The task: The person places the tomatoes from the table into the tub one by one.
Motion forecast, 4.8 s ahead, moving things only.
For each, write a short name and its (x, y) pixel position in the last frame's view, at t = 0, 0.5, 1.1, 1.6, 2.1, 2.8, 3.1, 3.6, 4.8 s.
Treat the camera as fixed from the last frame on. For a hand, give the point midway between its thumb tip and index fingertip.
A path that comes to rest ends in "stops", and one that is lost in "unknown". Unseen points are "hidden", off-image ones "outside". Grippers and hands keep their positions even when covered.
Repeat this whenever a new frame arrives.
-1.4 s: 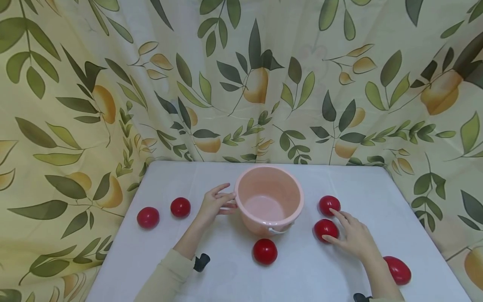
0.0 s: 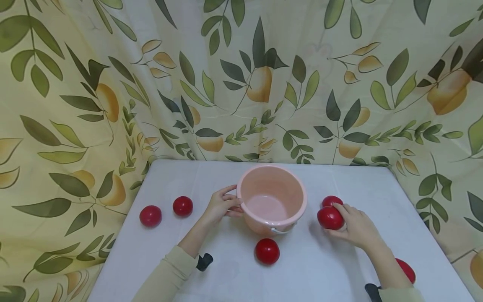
red tomato: (331, 217) (315, 184) (270, 187) (256, 195) (253, 201) stops
right hand: (338, 219) (323, 188) (278, 188) (265, 196) (262, 201) (264, 202) (262, 200) (284, 184) (407, 276)

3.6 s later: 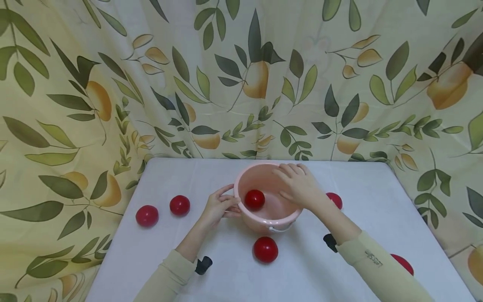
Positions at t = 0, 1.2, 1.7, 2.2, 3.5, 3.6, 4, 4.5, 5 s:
red tomato: (402, 266) (396, 268) (389, 258) (350, 197) (253, 204) (253, 206) (255, 210) stops
right hand: (282, 182) (405, 271) (396, 263) (358, 201) (261, 206) (259, 208) (262, 212) (263, 209) (296, 168)

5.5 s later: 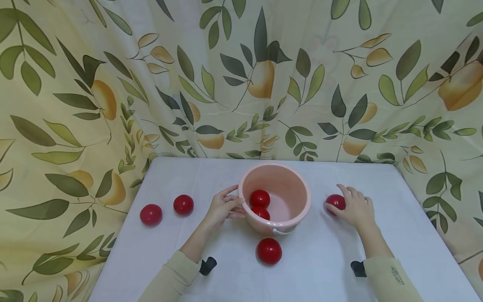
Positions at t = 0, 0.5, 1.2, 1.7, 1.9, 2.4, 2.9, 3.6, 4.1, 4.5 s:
red tomato: (336, 204) (336, 205) (329, 178) (294, 175) (282, 183) (273, 201) (276, 205) (278, 210) stops
right hand: (340, 196) (343, 206) (337, 179) (303, 177) (289, 185) (281, 202) (285, 206) (279, 198) (285, 185) (300, 210)

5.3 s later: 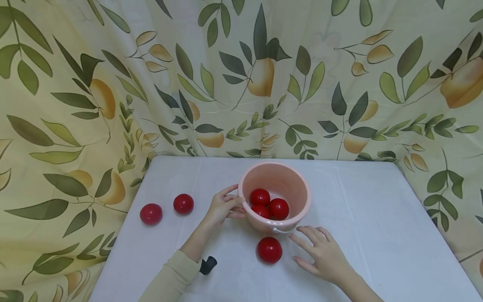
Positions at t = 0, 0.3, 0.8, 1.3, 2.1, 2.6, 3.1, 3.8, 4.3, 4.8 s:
red tomato: (269, 250) (269, 250) (269, 250) (269, 250) (293, 253) (321, 215) (314, 175) (259, 190) (256, 197) (256, 197)
right hand: (299, 244) (293, 246) (283, 249) (277, 250) (300, 253) (329, 217) (322, 178) (268, 190) (263, 197) (262, 194)

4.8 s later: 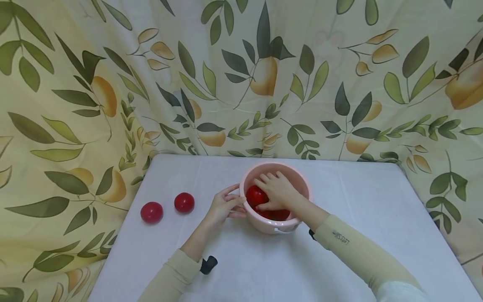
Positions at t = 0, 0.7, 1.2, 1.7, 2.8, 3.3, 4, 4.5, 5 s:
red tomato: (184, 202) (184, 202) (184, 202) (184, 202) (184, 202) (184, 203) (191, 201) (211, 177) (250, 165)
left hand: (251, 191) (251, 190) (252, 190) (252, 190) (200, 195) (193, 203) (199, 201) (219, 178) (258, 166)
right hand: (263, 193) (317, 163) (320, 188) (318, 192) stops

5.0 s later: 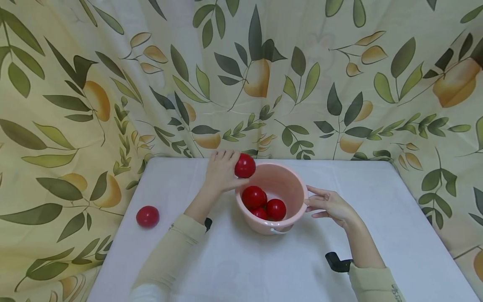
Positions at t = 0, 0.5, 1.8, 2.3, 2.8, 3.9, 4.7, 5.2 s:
red tomato: (244, 166) (275, 180) (276, 192) stops
red tomato: (147, 216) (147, 216) (147, 216) (147, 216) (147, 216) (147, 216) (148, 215) (156, 211)
left hand: (253, 167) (283, 180) (282, 191) (281, 187) (243, 175) (154, 217) (157, 217) (165, 212)

